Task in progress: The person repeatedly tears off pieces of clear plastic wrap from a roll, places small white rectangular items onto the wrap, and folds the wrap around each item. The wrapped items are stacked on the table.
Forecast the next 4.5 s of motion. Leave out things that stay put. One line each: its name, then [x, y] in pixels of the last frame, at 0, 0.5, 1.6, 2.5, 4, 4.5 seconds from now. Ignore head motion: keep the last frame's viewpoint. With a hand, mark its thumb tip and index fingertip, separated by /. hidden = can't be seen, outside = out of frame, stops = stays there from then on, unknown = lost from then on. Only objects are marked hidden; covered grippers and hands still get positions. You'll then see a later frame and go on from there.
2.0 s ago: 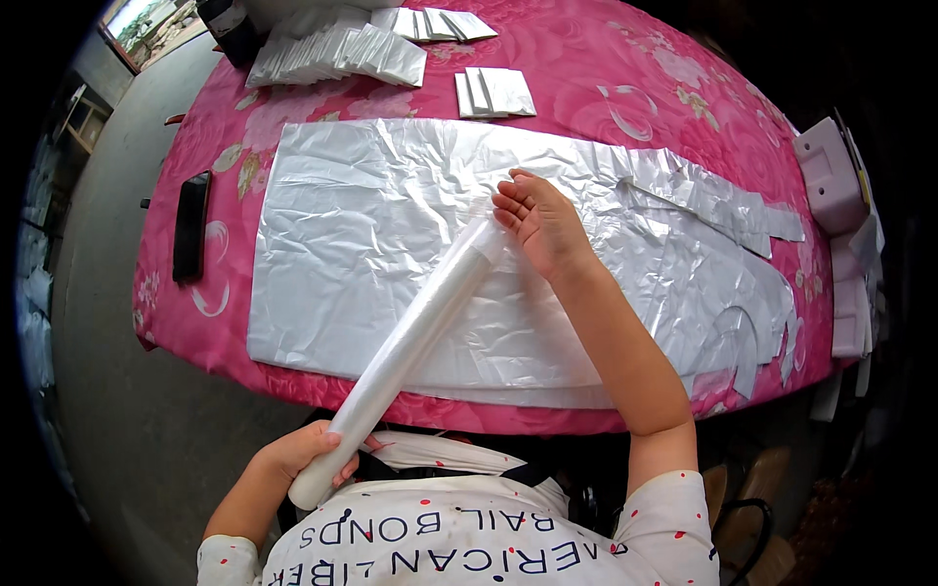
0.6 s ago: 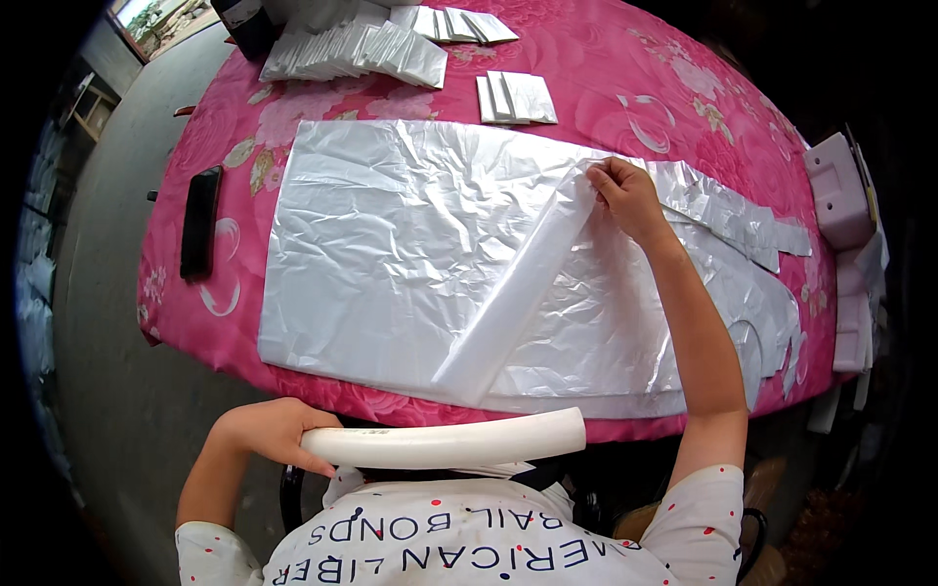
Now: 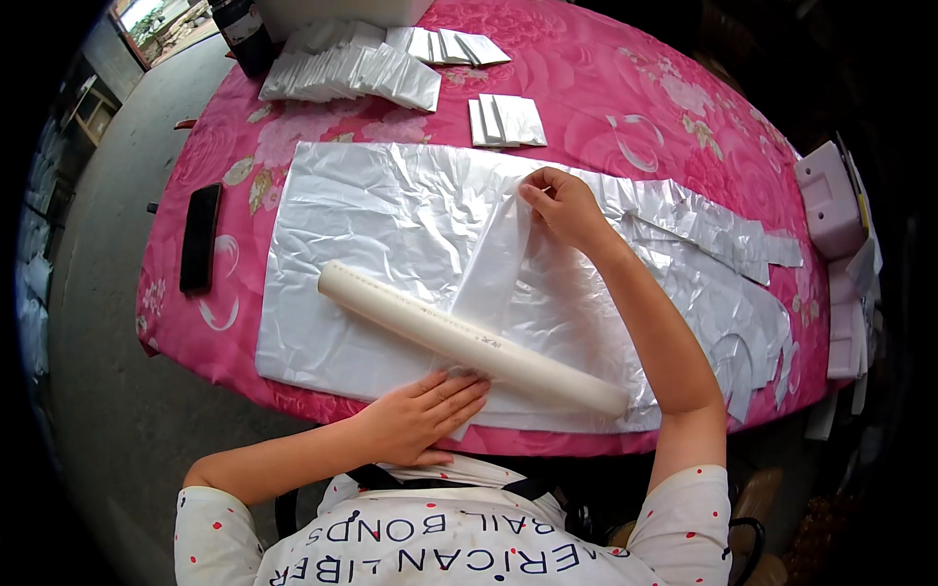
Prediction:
white plastic pipe: [469, 346] [484, 338] [480, 193] stops
clear plastic bag: [487, 293] [478, 294] [474, 307] [479, 305] [477, 330] [470, 298]
left hand: [458, 459]/[481, 398] [464, 461]/[485, 404] [449, 443]/[487, 426] [454, 352]/[464, 315] [454, 371]/[474, 338] [450, 312]/[421, 246]
right hand: [522, 190]/[523, 192] [529, 375]/[519, 328] [519, 220]/[497, 188] [496, 329]/[499, 329] [504, 349]/[491, 332] [491, 302]/[506, 317]

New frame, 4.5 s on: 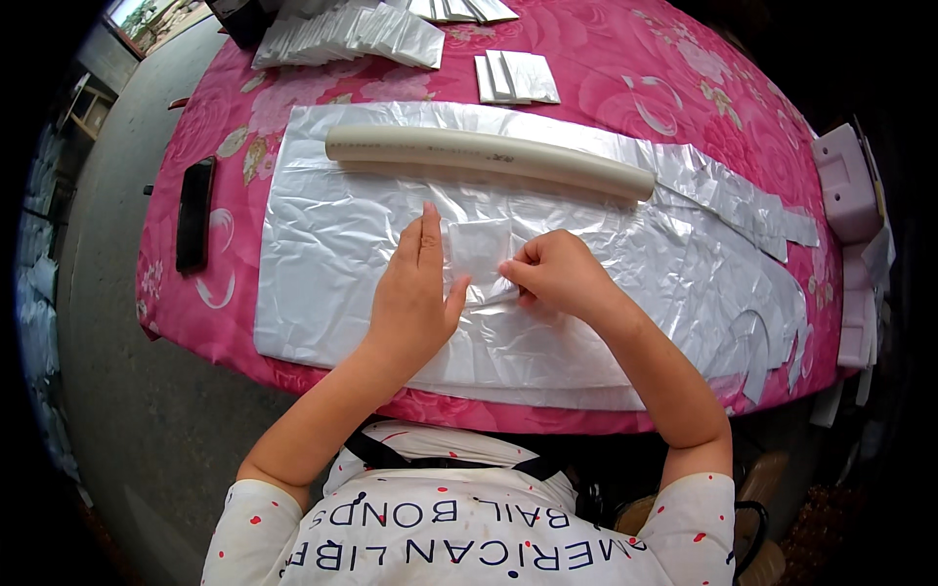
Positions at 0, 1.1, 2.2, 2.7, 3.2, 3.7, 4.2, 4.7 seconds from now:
white plastic pipe: [492, 154] [492, 154] [490, 166] [529, 262] [608, 300] [612, 302] [631, 296] [612, 306]
clear plastic bag: [481, 264] hidden [566, 86] stops
clear plastic bag: [528, 227] [528, 227] [528, 227] [528, 227] [624, 277] [684, 286] [543, 273] [606, 273]
left hand: [460, 278]/[427, 208] [367, 416]/[379, 409] [389, 400]/[391, 371] [551, 373]/[569, 297] [615, 417]/[630, 352] [615, 417]/[637, 350] [392, 294]/[398, 288] [495, 282]/[529, 239]
right hand: [504, 268]/[520, 285] [368, 329]/[380, 254] [562, 142]/[568, 114] [593, 350]/[594, 300] [763, 306]/[767, 295] [785, 321]/[786, 315] [565, 444]/[574, 409] [586, 440]/[604, 427]

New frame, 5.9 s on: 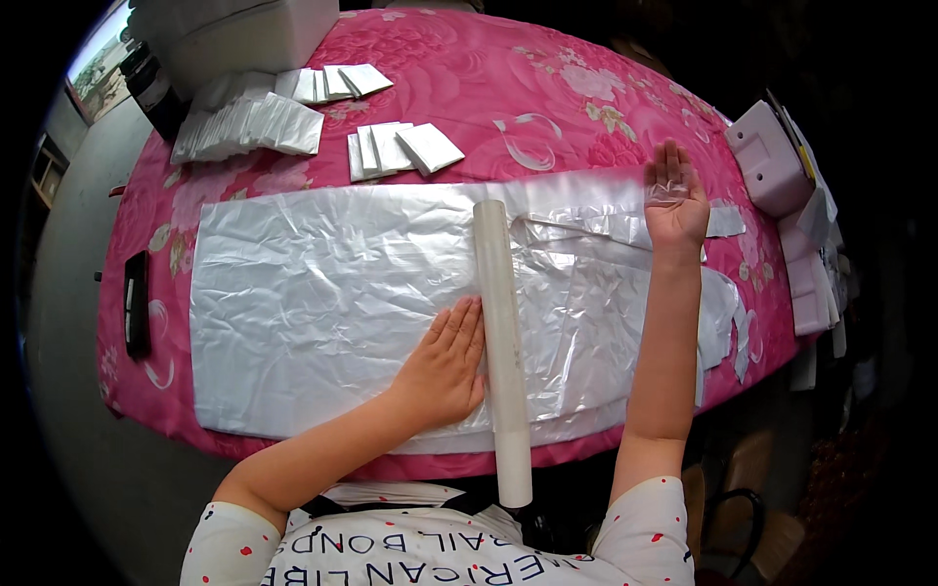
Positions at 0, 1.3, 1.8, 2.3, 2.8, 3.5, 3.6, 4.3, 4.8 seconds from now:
white plastic pipe: [504, 352] [504, 352] [504, 352] [504, 352] [449, 348] [271, 359] [256, 354] [244, 346] [278, 369]
clear plastic bag: [462, 290] [433, 301] [457, 284] [414, 300] [368, 310] [284, 312] [271, 305] [266, 255] [298, 316]
left hand: [480, 376]/[479, 316] [437, 314]/[413, 248] [454, 300]/[437, 229] [468, 292]/[466, 233] [343, 314]/[334, 250] [243, 480]/[218, 432] [263, 481]/[221, 435] [288, 483]/[278, 450] [271, 448]/[308, 441]
right hand: [686, 162]/[674, 142] [532, 222]/[533, 190] [667, 205]/[666, 198] [620, 271]/[627, 245] [399, 421]/[379, 343] [261, 379]/[236, 336] [232, 372]/[206, 335] [194, 303]/[218, 272] [240, 371]/[258, 343]

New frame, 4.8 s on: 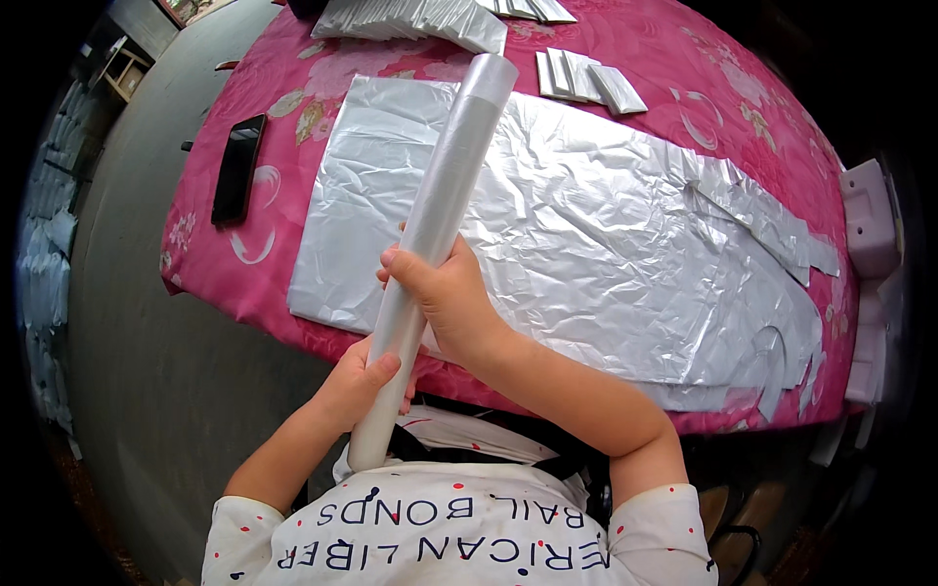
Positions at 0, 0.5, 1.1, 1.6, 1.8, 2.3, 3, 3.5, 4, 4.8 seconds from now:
white plastic pipe: [419, 264] [421, 341] [417, 357] [457, 414] [466, 341] [514, 296] [571, 155] stops
clear plastic bag: [437, 217] [451, 300] [469, 293] [572, 259] [543, 258] [537, 245] [527, 262] [530, 269] [525, 287] [543, 226]
left hand: [394, 353]/[422, 354] [363, 403]/[399, 424] [356, 434]/[387, 432] [348, 443]/[368, 420] [411, 364]/[427, 325] [481, 413]/[521, 347] [500, 402]/[538, 369] [470, 400]/[502, 378] [484, 345]/[517, 312] [536, 328]/[532, 250]
right hand: [385, 253]/[402, 231] [582, 172]/[576, 165] [567, 190]/[568, 202] [649, 164]/[648, 173] [601, 162]/[608, 173] [592, 149]/[597, 145] [589, 187]/[581, 142] [545, 353]/[507, 314] [546, 331]/[536, 303] [552, 275]/[556, 277]

